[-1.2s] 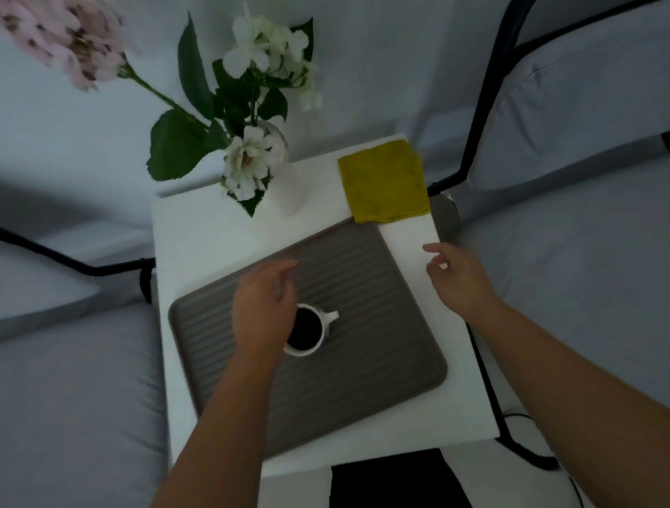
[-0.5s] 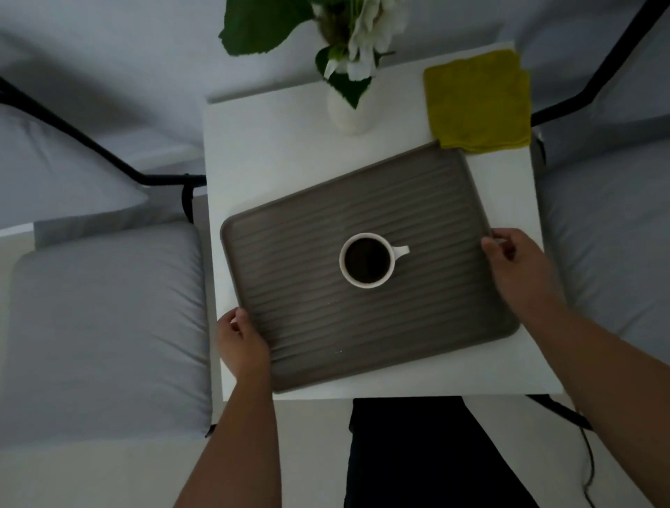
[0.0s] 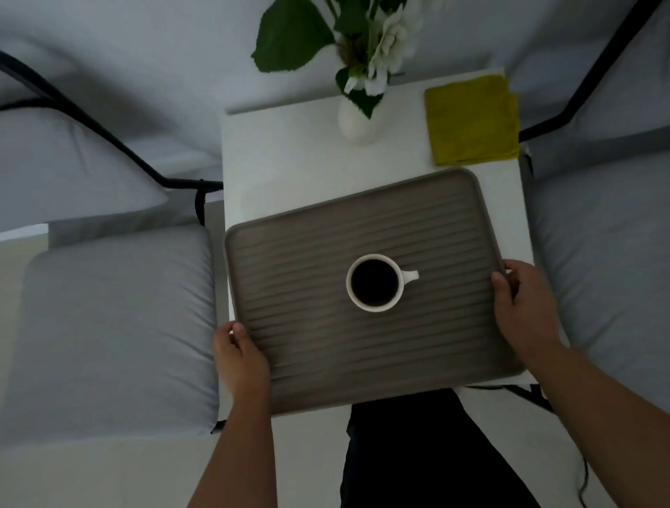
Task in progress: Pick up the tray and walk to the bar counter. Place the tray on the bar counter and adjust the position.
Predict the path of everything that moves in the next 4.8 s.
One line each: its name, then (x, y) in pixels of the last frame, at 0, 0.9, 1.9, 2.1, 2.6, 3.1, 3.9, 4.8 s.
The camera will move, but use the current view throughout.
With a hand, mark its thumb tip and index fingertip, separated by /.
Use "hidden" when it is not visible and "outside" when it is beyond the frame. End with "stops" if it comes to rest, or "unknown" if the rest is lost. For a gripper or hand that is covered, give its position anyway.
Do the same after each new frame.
left hand: (234, 326)/(237, 325) outside unknown

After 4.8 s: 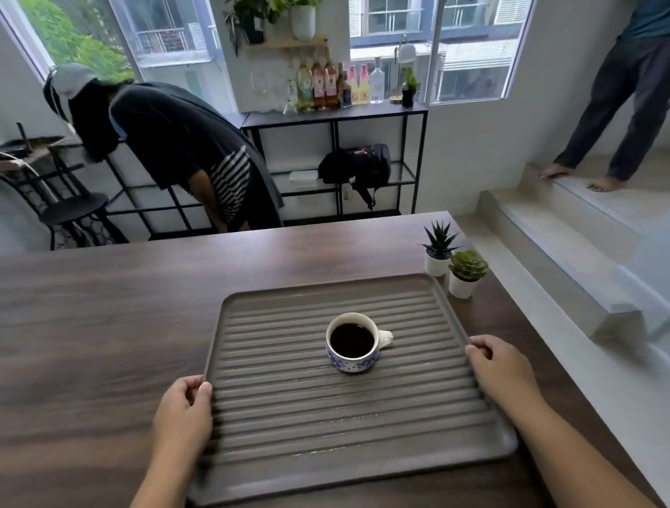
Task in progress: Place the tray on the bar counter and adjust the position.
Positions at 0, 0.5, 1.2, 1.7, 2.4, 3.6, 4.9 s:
gray ribbed tray: (345, 377) (341, 362) (337, 353) stops
blue and white coffee cup: (353, 342) (349, 333) (348, 329) (347, 328) (334, 332) (349, 321) (349, 321)
spiky succulent in white pot: (438, 252) (438, 252) (438, 252) (438, 252) (438, 252) (442, 245) (414, 207)
green rosette succulent in white pot: (465, 274) (465, 274) (465, 274) (465, 274) (465, 274) (471, 272) (443, 208)
left hand: (205, 384)/(205, 380) (206, 374)/(206, 371) (312, 349)/(295, 310) (351, 353)/(335, 305) (337, 356)/(323, 309) (458, 254)/(427, 254) (427, 216)/(411, 210)
right hand: (469, 344)/(464, 345) (459, 335)/(453, 334) (391, 331)/(382, 309) (378, 322)/(368, 315) (366, 327)/(355, 320) (460, 294)/(489, 273) (433, 216)/(446, 209)

